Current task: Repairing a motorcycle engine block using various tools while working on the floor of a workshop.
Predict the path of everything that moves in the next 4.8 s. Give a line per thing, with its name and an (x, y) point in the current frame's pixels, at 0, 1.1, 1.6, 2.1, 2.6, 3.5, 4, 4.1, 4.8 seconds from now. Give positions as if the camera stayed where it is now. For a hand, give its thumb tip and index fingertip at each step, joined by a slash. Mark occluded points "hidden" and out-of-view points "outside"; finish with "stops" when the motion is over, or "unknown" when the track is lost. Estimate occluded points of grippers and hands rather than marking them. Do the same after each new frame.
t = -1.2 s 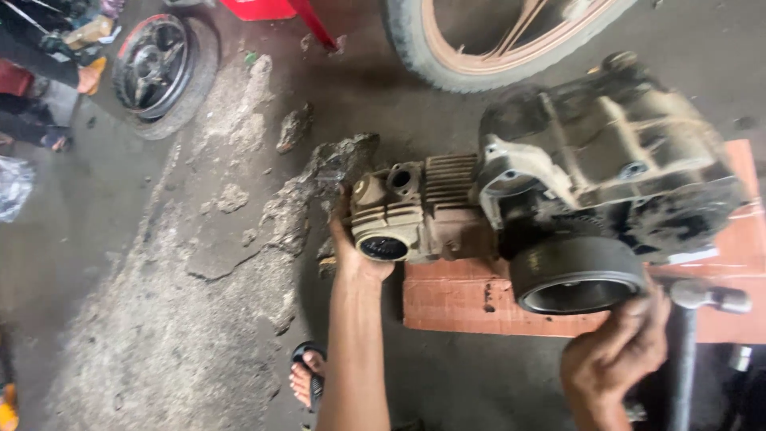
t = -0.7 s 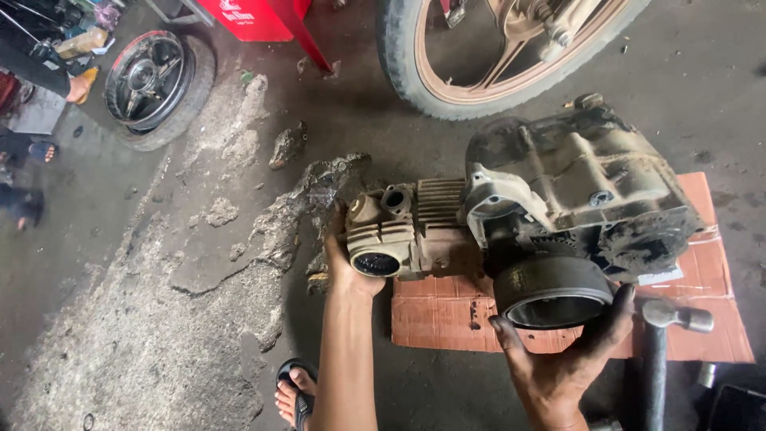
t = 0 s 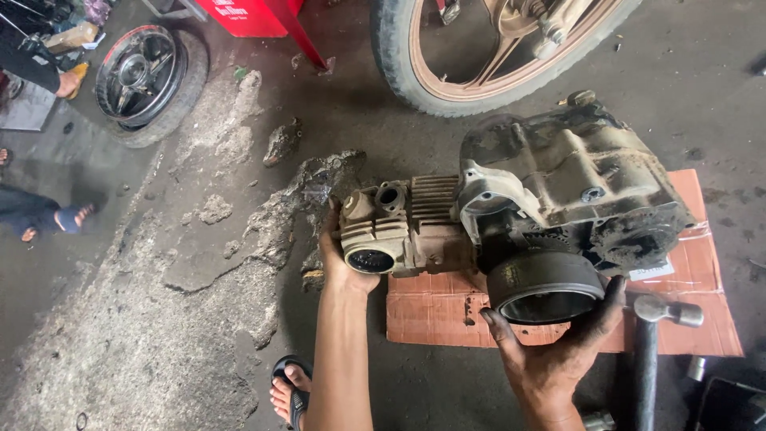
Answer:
motorcycle engine block: (527, 217) (520, 218) (517, 221) (513, 223) (516, 218) stops
left hand: (333, 206)/(369, 194) (333, 208)/(366, 198) (335, 216)/(368, 205) (333, 226)/(368, 211) (337, 236)/(368, 218) (369, 272)/(369, 254) (396, 276)/(378, 254) (383, 260)/(389, 247) (400, 234)/(386, 217)
right hand: (489, 318)/(623, 286) (487, 319)/(615, 288) (486, 324)/(610, 292) (497, 327)/(609, 289) (511, 321)/(607, 271) (531, 281)/(656, 234) (543, 270)/(668, 216) (542, 264)/(675, 215) (643, 252)/(765, 222)

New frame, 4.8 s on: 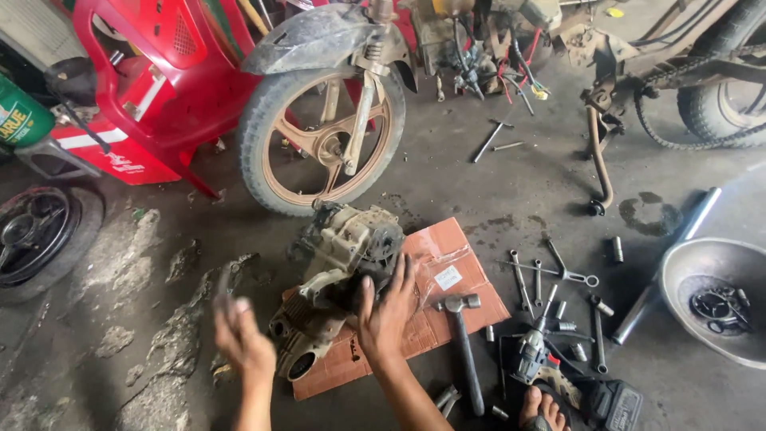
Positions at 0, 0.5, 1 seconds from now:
left hand: (242, 305)/(237, 298) (335, 262)/(331, 245) (334, 334)/(334, 315)
right hand: (364, 279)/(403, 252) (402, 280)/(396, 236) (453, 227)/(457, 228)

